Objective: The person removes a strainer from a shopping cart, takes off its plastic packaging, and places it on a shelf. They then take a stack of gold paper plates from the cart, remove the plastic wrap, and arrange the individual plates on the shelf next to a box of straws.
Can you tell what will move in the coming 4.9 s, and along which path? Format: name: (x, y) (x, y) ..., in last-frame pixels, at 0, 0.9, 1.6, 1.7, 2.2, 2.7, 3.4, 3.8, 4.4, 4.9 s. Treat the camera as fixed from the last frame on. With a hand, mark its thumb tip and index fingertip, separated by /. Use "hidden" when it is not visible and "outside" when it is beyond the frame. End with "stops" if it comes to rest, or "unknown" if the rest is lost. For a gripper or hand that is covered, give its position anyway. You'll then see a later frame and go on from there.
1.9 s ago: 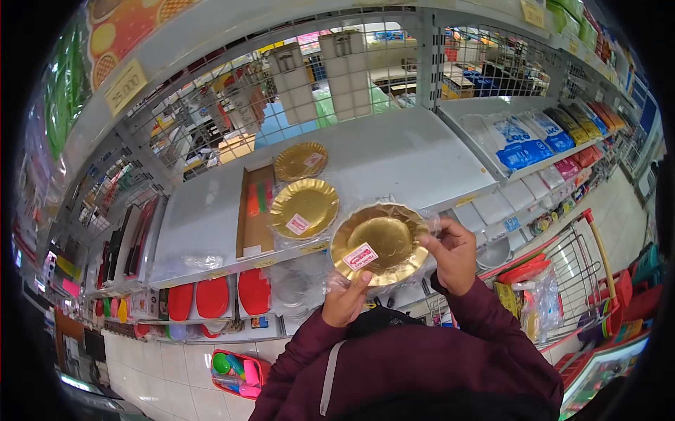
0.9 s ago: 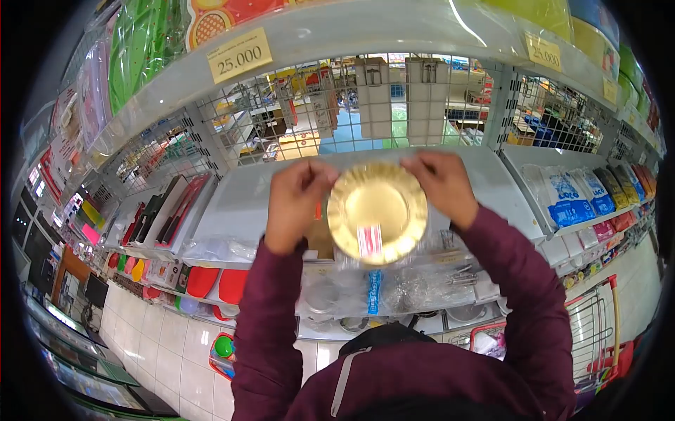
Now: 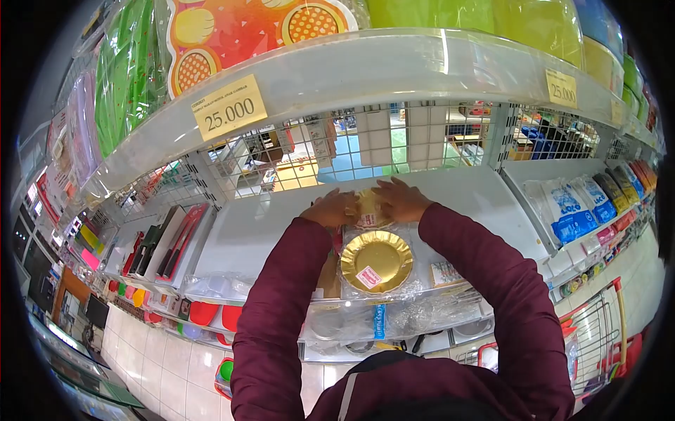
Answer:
wrapped pack of gold paper plates: hidden hidden (552, 382) (548, 379) (548, 382) (552, 337) (442, 351) (397, 353) (378, 246) (377, 258)
left hand: (356, 222)/(357, 198) (303, 245)/(299, 239) (393, 381)/(405, 341) (429, 376)/(436, 340) (471, 361)/(470, 336) (524, 364)/(539, 334) (427, 339)/(428, 327) (364, 331)/(368, 326) (348, 226)/(344, 220) (356, 239)/(348, 228)
right hand: (379, 206)/(376, 188) (381, 208)/(376, 190) (571, 373)/(573, 371) (550, 380)/(557, 378) (552, 384)/(554, 387) (562, 346)/(558, 337) (455, 342)/(459, 332) (430, 324)/(419, 319) (388, 193)/(391, 197) (390, 224)/(394, 213)

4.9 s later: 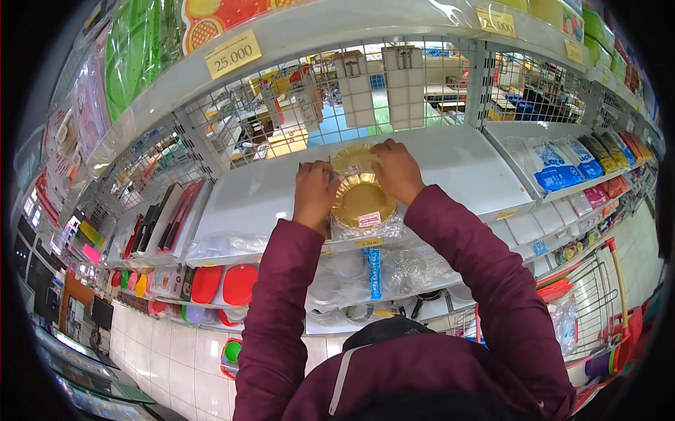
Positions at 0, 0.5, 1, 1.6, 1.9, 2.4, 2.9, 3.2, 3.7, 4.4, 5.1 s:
wrapped pack of gold paper plates: hidden hidden hidden (547, 342) (548, 343) (560, 340) (542, 293) (535, 309) (506, 274) (380, 142) (355, 152)
left hand: (342, 184)/(334, 175) (362, 214)/(356, 190) (373, 222)/(364, 178) (421, 319)/(424, 275) (448, 324)/(457, 280) (491, 288)/(496, 281) (529, 295)/(532, 291) (525, 306)/(529, 296) (482, 265)/(482, 255) (336, 137)/(333, 130) (330, 158)/(330, 150)
right hand: (372, 168)/(376, 159) (369, 211)/(364, 186) (562, 213)/(544, 169) (538, 344)/(542, 348) (545, 346)/(545, 349) (574, 334)/(572, 337) (540, 319)/(544, 314) (548, 312)/(551, 307) (517, 259)/(521, 234) (416, 139)/(415, 138) (378, 152)/(384, 147)

